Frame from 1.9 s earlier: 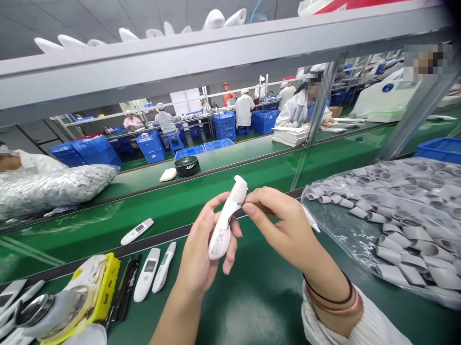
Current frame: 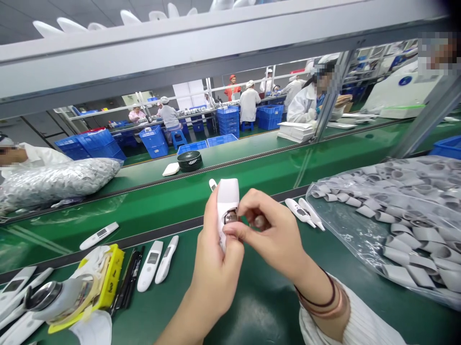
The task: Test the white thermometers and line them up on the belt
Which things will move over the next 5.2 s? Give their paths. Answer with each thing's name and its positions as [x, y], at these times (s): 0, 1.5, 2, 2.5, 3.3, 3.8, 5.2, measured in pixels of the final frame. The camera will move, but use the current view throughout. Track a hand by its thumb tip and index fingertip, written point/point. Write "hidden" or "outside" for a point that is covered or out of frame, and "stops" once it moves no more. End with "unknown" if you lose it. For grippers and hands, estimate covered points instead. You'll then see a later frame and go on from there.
white thermometer: [228, 211] [251, 189] [224, 189] [108, 221] stops
white thermometer: [212, 184] [212, 184] [212, 184] [195, 186] [234, 215] [248, 223] [252, 229]
white probe cap: hidden hidden hidden hidden [302, 174] [257, 194] [266, 195]
left hand: [232, 228]/[216, 186] [234, 208]/[229, 192] [203, 193]/[196, 190] [186, 188]/[180, 189] [245, 213]/[253, 208] [268, 228]/[232, 184] [271, 233]/[238, 186]
right hand: [222, 220]/[236, 218] [365, 209]/[385, 239] unknown

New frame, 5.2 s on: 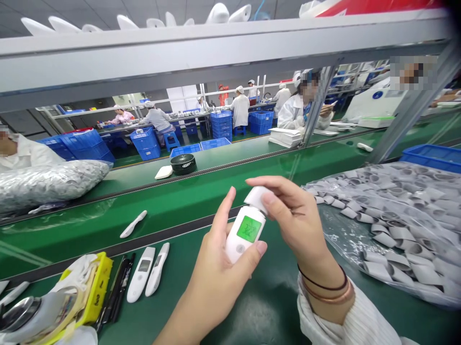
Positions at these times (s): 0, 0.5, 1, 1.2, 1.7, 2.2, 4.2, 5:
white thermometer: [246, 232] [247, 231] [221, 262] [231, 243] [236, 241] [238, 239] [237, 246] [240, 239]
white probe cap: [260, 198] [260, 203] [264, 189] [266, 185] [259, 198] [250, 208] hidden [251, 208]
left hand: [266, 235]/[233, 190] [265, 236]/[235, 189] [253, 266]/[223, 202] [253, 249]/[220, 198] [255, 246]/[222, 199] [249, 251]/[227, 198] [249, 259]/[245, 244] [254, 248]/[252, 239]
right hand: [257, 191]/[245, 185] [246, 199]/[246, 199] unknown

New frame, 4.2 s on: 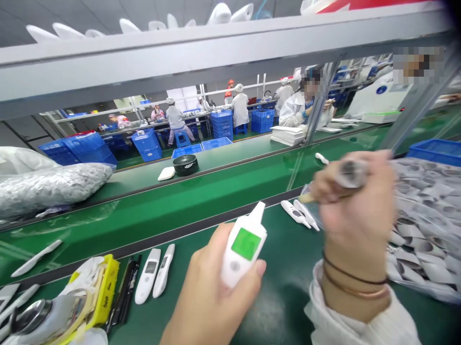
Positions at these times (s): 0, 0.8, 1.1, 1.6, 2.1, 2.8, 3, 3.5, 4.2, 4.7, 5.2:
white thermometer: [243, 248] [244, 247] [263, 244] [262, 235] [257, 235] [215, 222] [213, 224] [203, 232] hidden [235, 210] [256, 216]
white probe cap: hidden [255, 214] [270, 210] [267, 205] [264, 205] [209, 190] [207, 192] [208, 197] hidden [236, 189] hidden
thin metal pry tool: hidden hidden hidden hidden hidden hidden [230, 215] [228, 223] [237, 272] hidden hidden
silver coin battery: hidden hidden hidden hidden hidden [215, 218] [215, 220] [215, 223] [220, 224] [228, 221] [232, 219]
left hand: [256, 261]/[251, 246] [260, 250]/[257, 241] [253, 243]/[258, 231] [269, 249]/[251, 251] [259, 245]/[247, 252] [211, 208]/[222, 210] [212, 210]/[220, 205] [213, 210]/[227, 203] [223, 224]/[211, 189] [227, 224]/[209, 192] [235, 225]/[226, 193]

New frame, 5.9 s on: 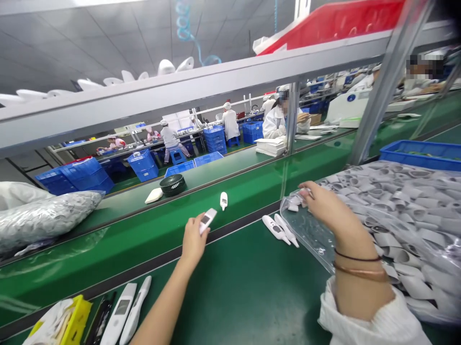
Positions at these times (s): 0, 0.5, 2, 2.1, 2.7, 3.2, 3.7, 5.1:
white thermometer: [207, 221] [128, 241] stops
white thermometer: [223, 200] [223, 200] [204, 248] [204, 246] [207, 250] [221, 247] [214, 246] [205, 242]
white probe cap: [212, 213] [135, 232] stops
white probe cap: [305, 193] [324, 182] [228, 212] [226, 218] [232, 217] [230, 220] [227, 221] [230, 217]
left hand: [207, 225]/[204, 215] [215, 205]/[210, 202] [233, 248]/[214, 204] [233, 248]/[214, 205] [222, 251]/[217, 212] [245, 255]/[240, 249] [239, 253]/[231, 257] [228, 243]/[223, 227]
right hand: [301, 191]/[298, 190] [319, 176]/[312, 177] [224, 210]/[222, 204] [223, 211]/[221, 205] [227, 210]/[222, 206] [225, 214]/[218, 213] [224, 214]/[217, 213] [225, 213]/[226, 204]

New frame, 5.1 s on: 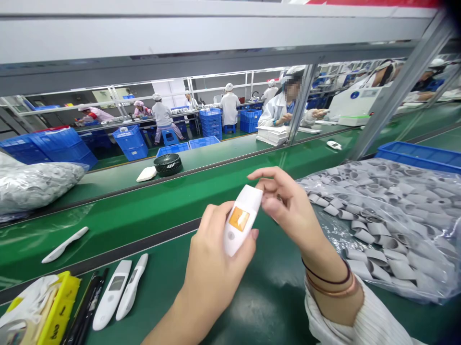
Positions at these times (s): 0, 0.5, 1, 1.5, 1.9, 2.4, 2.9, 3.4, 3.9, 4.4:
white thermometer: [240, 221] [217, 211] [218, 216] [228, 222] [222, 216] [226, 213] [233, 213] [239, 217] [234, 215] [209, 200]
white probe cap: [251, 197] [215, 181] [224, 189] [235, 193] [223, 187] [226, 191] [235, 191] [248, 187] [237, 186] [216, 194]
thin metal pry tool: hidden [235, 206] [234, 206] [249, 220] [281, 232] [242, 272] hidden hidden hidden hidden
silver coin battery: hidden [220, 208] [220, 209] [239, 219] [242, 214] [233, 221] [234, 218] [233, 217] [234, 214] hidden
left hand: [249, 224]/[241, 208] [217, 200]/[227, 195] [220, 201]/[228, 189] [229, 225]/[229, 186] [227, 221]/[216, 179] [231, 221]/[219, 179] [232, 228]/[225, 179] [235, 219]/[225, 181] [234, 221]/[224, 181] [209, 206]/[206, 195]
right hand: [261, 190]/[249, 183] [235, 205]/[245, 220] [227, 210]/[226, 214] [243, 209]/[236, 219] [242, 218]/[243, 219] [233, 228]/[227, 229] [221, 228]/[236, 201] [248, 192]/[250, 185] [305, 199]/[313, 195] [304, 197]/[310, 196]

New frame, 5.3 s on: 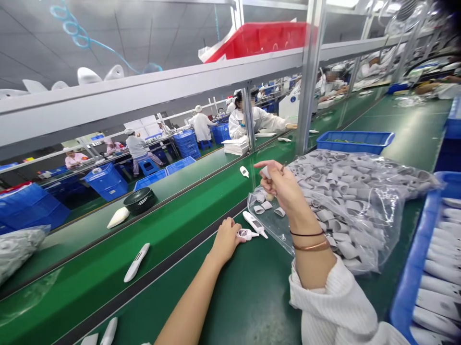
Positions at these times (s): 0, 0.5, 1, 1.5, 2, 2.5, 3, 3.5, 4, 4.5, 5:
white thermometer: [245, 234] [174, 257] [176, 271] [171, 278] [172, 281] [169, 279] [166, 281] [141, 306] outside stops
white thermometer: [244, 172] [244, 172] [244, 172] [244, 172] [244, 172] [244, 172] [244, 172] [244, 172] [244, 172] [200, 203] [154, 255]
white probe cap: [266, 172] [222, 196] [188, 226] [180, 238] [192, 222] [183, 239] [185, 240] [152, 291] [116, 331] stops
thin metal pry tool: hidden hidden [207, 230] [201, 249] [212, 229] [203, 249] [203, 249] hidden hidden hidden [237, 196]
left hand: [247, 233]/[244, 226] [182, 250]/[196, 253] [197, 276]/[186, 232] [193, 278]/[176, 230] [193, 279]/[174, 231] [191, 278]/[173, 231] [188, 281]/[171, 232] [134, 336]/[144, 295] [187, 232]/[183, 225] [200, 203]/[196, 203] [168, 230]/[182, 225]
right hand: [263, 160]/[255, 169] [221, 186]/[214, 197] [177, 233]/[179, 217] [174, 243]/[165, 229] [183, 222]/[181, 211] [174, 241]/[172, 224] [169, 248]/[169, 231] unknown

